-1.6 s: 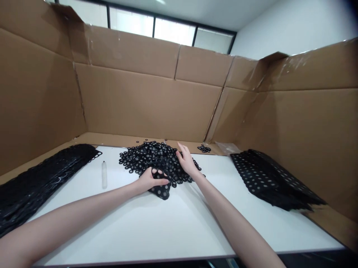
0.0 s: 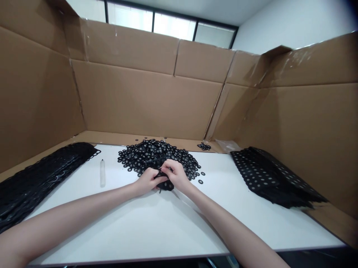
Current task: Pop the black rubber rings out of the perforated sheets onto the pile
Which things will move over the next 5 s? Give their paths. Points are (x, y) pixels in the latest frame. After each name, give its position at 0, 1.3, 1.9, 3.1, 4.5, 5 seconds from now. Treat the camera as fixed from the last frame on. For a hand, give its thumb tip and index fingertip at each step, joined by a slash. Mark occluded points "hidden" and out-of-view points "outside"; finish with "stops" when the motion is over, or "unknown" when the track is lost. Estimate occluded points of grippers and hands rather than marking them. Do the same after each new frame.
left hand: (168, 178)/(158, 188) (167, 175)/(167, 178) (167, 176)/(163, 180) (167, 175)/(159, 176) (167, 176)/(166, 175) (166, 176)/(165, 176)
right hand: (164, 168)/(162, 174) (178, 159)/(175, 160) (164, 172)/(162, 168) (166, 167)/(165, 175) (199, 137)/(197, 131) (167, 166)/(165, 166)

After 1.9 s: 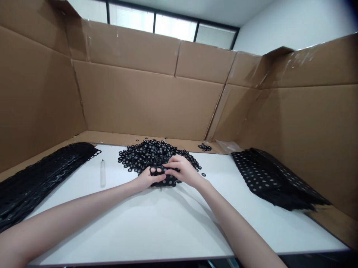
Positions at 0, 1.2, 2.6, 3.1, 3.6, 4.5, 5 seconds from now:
left hand: (168, 177)/(164, 181) (167, 176)/(159, 177) (168, 177)/(167, 176) (167, 177)/(166, 177) (163, 167)/(163, 180) (168, 178)/(164, 178) (167, 179)/(166, 184)
right hand: (165, 172)/(163, 168) (166, 168)/(166, 175) (200, 138)/(197, 132) (167, 166)/(165, 166) (171, 162)/(175, 171) (163, 171)/(163, 170) (160, 171)/(167, 178)

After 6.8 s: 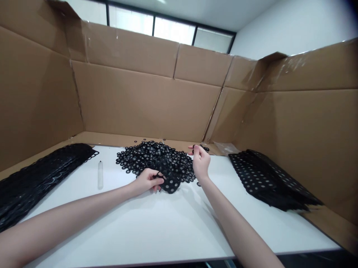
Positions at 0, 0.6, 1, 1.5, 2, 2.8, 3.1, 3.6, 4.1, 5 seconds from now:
black perforated rubber sheet: (167, 176) (161, 169) (159, 170) (158, 171) (158, 171) (158, 171) (159, 172) (160, 170) (160, 170) (163, 167)
left hand: (166, 182)/(165, 184) (162, 170)/(163, 171) (163, 177)/(162, 173) (165, 180)/(161, 179) (166, 182)/(157, 184) (166, 178)/(157, 181) (166, 180)/(161, 182) (166, 179)/(160, 179) (167, 181)/(166, 178) (162, 167)/(159, 179)
right hand: (197, 145)/(190, 147) (166, 168)/(166, 165) (164, 163)/(160, 165) (160, 173)/(160, 169) (159, 175)/(159, 174) (162, 170)/(161, 177) (164, 168)/(163, 176) (173, 159)/(169, 165) (181, 148)/(179, 138) (169, 162)/(170, 167)

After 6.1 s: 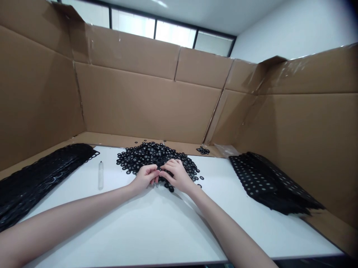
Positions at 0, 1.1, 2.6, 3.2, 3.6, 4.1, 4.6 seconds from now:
black perforated rubber sheet: (160, 169) (160, 168) (162, 166) (160, 166) (161, 166) (161, 169) (167, 170)
left hand: (161, 170)/(155, 178) (161, 170)/(155, 178) (162, 168)/(159, 172) (160, 169)/(157, 171) (159, 169)/(157, 172) (166, 176)/(160, 179) (164, 173)/(160, 173)
right hand: (160, 172)/(161, 173) (161, 169)/(162, 178) (163, 167)/(162, 174) (162, 167)/(162, 176) (168, 162)/(167, 171) (165, 165)/(165, 172) (183, 157)/(181, 155)

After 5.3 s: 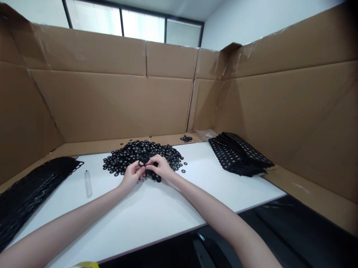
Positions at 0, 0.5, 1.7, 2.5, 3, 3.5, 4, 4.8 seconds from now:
right hand: (145, 166)/(146, 168) (147, 166)/(146, 170) (149, 165)/(147, 159) (148, 165)/(146, 167) (144, 169)/(144, 169) (147, 167)/(143, 168) (168, 149)/(163, 150) (146, 167)/(146, 162)

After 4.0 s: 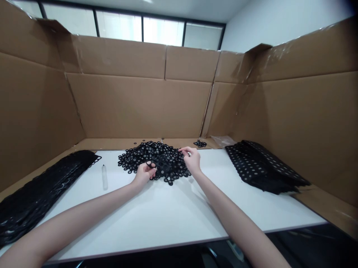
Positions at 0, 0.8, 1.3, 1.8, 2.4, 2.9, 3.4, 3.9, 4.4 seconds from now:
black perforated rubber sheet: (159, 165) (158, 163) (157, 163) (158, 165) (157, 147) (136, 124) (103, 139) (47, 183) (46, 189)
left hand: (158, 169)/(154, 168) (159, 166)/(157, 165) (158, 167)/(156, 168) (159, 169)/(156, 168) (154, 139)/(153, 140) (139, 100)/(138, 102) (103, 112)/(103, 113) (34, 172)/(29, 176) (18, 206)/outside
right hand: (182, 152)/(176, 152) (159, 167)/(159, 163) (156, 168)/(157, 169) (176, 155)/(171, 155) (173, 156)/(170, 157) (168, 161)/(165, 163) (164, 167)/(162, 166) stops

